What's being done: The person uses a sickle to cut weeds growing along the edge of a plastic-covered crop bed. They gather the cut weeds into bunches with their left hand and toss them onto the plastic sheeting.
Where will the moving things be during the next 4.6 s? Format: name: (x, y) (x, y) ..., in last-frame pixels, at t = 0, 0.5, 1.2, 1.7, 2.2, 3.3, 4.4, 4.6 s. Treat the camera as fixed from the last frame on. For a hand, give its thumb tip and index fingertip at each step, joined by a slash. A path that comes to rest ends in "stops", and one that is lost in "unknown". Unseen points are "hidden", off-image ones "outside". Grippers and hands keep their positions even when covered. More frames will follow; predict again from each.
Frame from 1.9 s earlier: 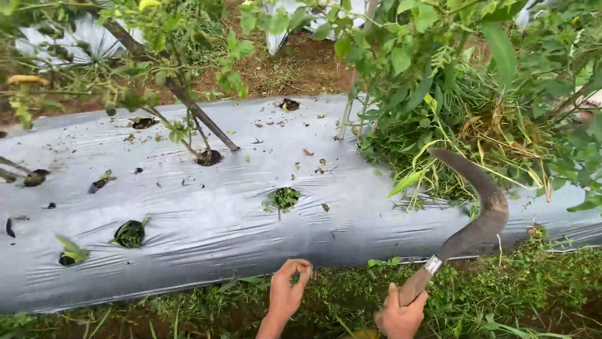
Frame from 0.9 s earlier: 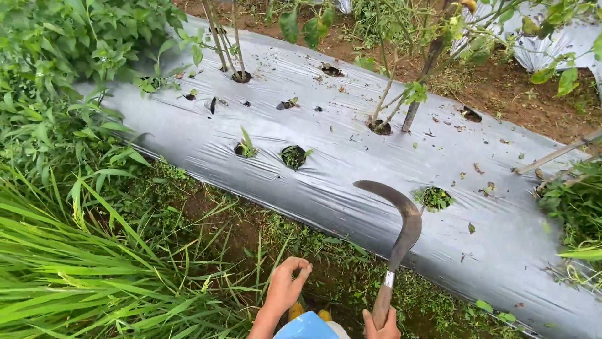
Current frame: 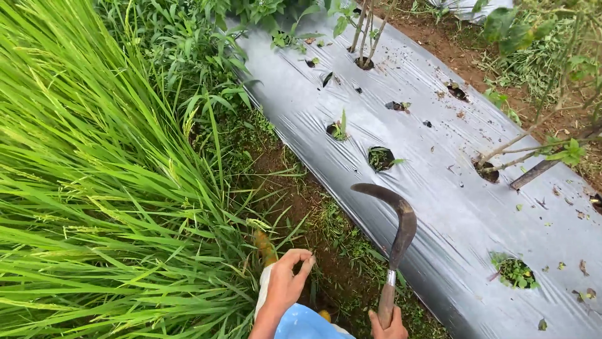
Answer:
curved sickle with wooden handle: (399, 249) (337, 173) (307, 143) (314, 145) (313, 140) (268, 93) (267, 90) (268, 85)
left hand: (311, 259)/(313, 258) (227, 153)/(235, 156) (179, 123)/(187, 128) (187, 125)/(197, 131) (188, 106)/(196, 112) (180, 66)/(183, 72) (223, 34)/(217, 32) (232, 45)/(231, 35)
right hand: (370, 309)/(383, 313) (313, 224)/(326, 230) (288, 191)/(303, 195) (298, 196)/(310, 200) (294, 186)/(304, 193) (245, 125)/(259, 133) (235, 115)/(243, 123) (234, 111)/(237, 116)

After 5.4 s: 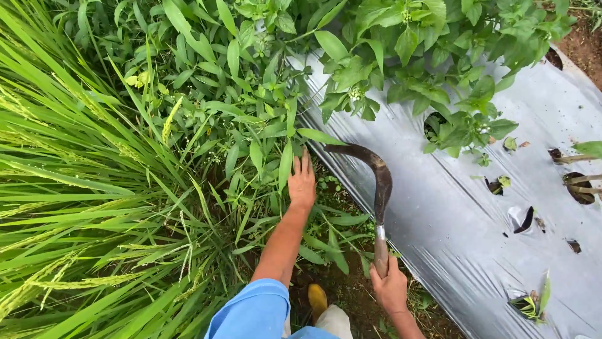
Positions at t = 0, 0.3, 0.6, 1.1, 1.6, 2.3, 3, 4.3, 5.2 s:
curved sickle with wooden handle: (380, 207) (348, 190) (358, 211) (346, 200) (345, 214) (353, 154) (284, 142) (318, 157) (312, 151)
bunch of leafy green weeds: (293, 184) (293, 184) (293, 184) (293, 184) (284, 196) (261, 162) (245, 162) (240, 143) (236, 159)
left hand: (302, 187)/(308, 156) (298, 178)/(296, 180) (299, 183)/(307, 188) (306, 214)/(306, 198) (298, 209)/(299, 204) (278, 181)/(273, 176) (274, 173)/(273, 168) (262, 138)/(257, 142) (259, 178)/(258, 167)
right hand: (370, 268)/(380, 264) (355, 250)/(362, 240) (370, 270)/(376, 264) (363, 253)/(368, 243) (357, 271)/(361, 263) (336, 212)/(345, 209) (304, 181)/(305, 155) (334, 206)/(339, 198) (327, 202)/(333, 190)

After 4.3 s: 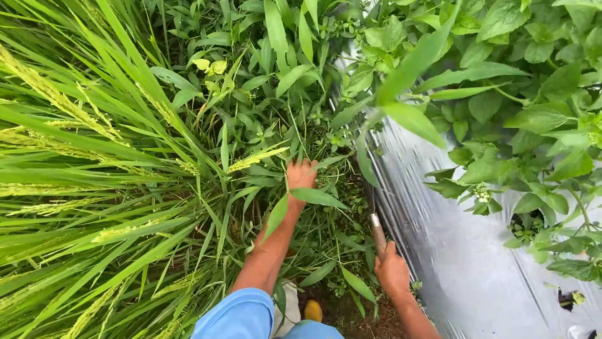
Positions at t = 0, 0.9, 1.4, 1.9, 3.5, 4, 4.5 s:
curved sickle with wooden handle: (371, 200) (367, 192) (321, 186) (343, 187) (355, 226) (369, 261) (377, 254)
bunch of leafy green weeds: (301, 174) (290, 186) (284, 179) (288, 177) (303, 226) (306, 255) (304, 274)
left hand: (317, 163)/(310, 166) (299, 201)/(302, 190) (293, 192)/(300, 159) (302, 189)/(298, 180) (324, 219)/(314, 216) (324, 271)/(331, 250) (328, 277)/(328, 274)
right hand: (377, 259)/(384, 252) (370, 252)/(379, 241) (345, 238)/(346, 220) (361, 246)/(368, 229) (375, 283)/(380, 269) (381, 318)/(386, 310) (375, 312)/(385, 299)

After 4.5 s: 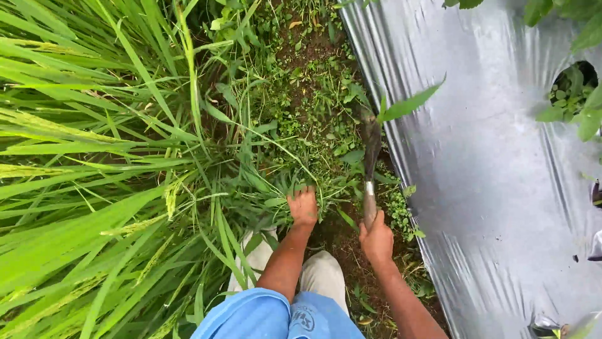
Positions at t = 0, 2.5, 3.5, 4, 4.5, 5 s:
curved sickle with wooden handle: (370, 169) (353, 234) (466, 116) outside outside outside
bunch of leafy green weeds: (282, 191) (288, 205) outside outside outside outside
left hand: (311, 198)/(311, 195) (303, 223)/(309, 221) outside outside outside outside
right hand: (361, 232)/(375, 219) (359, 295)/(368, 279) (384, 211)/(400, 200) outside outside outside

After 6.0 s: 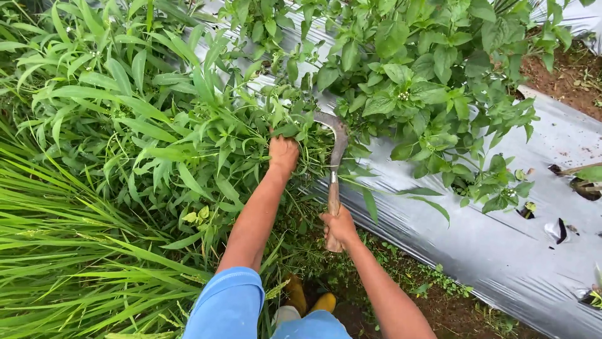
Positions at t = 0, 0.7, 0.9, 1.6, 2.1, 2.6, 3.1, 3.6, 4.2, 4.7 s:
curved sickle with wooden handle: (336, 160) (337, 161) (336, 173) (343, 223) (373, 199) (379, 210) (372, 198) (331, 168) (349, 216) (332, 203)
bunch of leafy green weeds: (277, 137) (275, 137) (276, 130) (264, 177) (280, 120) (282, 149) (283, 158) (266, 134) (246, 214) (247, 217)
left hand: (289, 155)/(286, 152) (290, 155)/(288, 149) (289, 148)/(290, 142) (276, 197)/(293, 176) (294, 138)/(309, 99) (297, 162)/(295, 152) (307, 168)/(299, 153) (286, 146)/(285, 144) (254, 237)/(256, 232) (264, 239)/(263, 227)
right hand: (323, 216)/(325, 214) (328, 217)/(330, 216) (323, 227)/(323, 225) (331, 283)/(338, 270) (339, 250)/(349, 241) (341, 255)/(349, 249) (336, 244)/(342, 239) (315, 221)/(318, 219) (332, 272)/(340, 260) (333, 252)/(341, 245)

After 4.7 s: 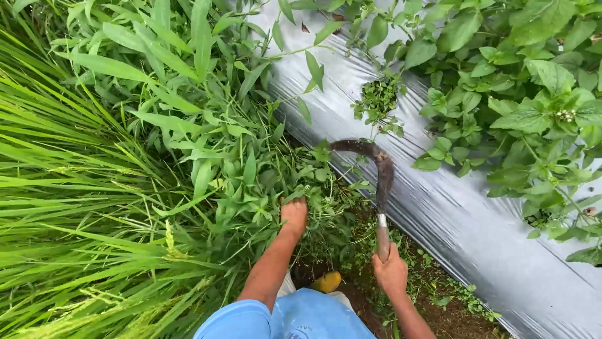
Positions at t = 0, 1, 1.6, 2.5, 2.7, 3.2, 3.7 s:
curved sickle with wooden handle: (382, 202) (353, 200) (356, 211) (347, 190) (331, 201) (325, 115) (334, 146)
bunch of leafy green weeds: (282, 193) (283, 187) (277, 204) (257, 204) (254, 198) (245, 167) (234, 158)
left hand: (297, 220)/(297, 207) (278, 182)/(284, 173) (275, 199)/(273, 198) (270, 215)/(263, 221) (268, 213)/(261, 217) (265, 190)/(258, 189) (245, 181)/(242, 175)
right hand: (373, 255)/(382, 249) (356, 249)/(362, 243) (373, 251)/(377, 246) (352, 238)/(358, 230) (355, 240)/(358, 230) (312, 165)/(326, 157) (304, 197)/(312, 195)

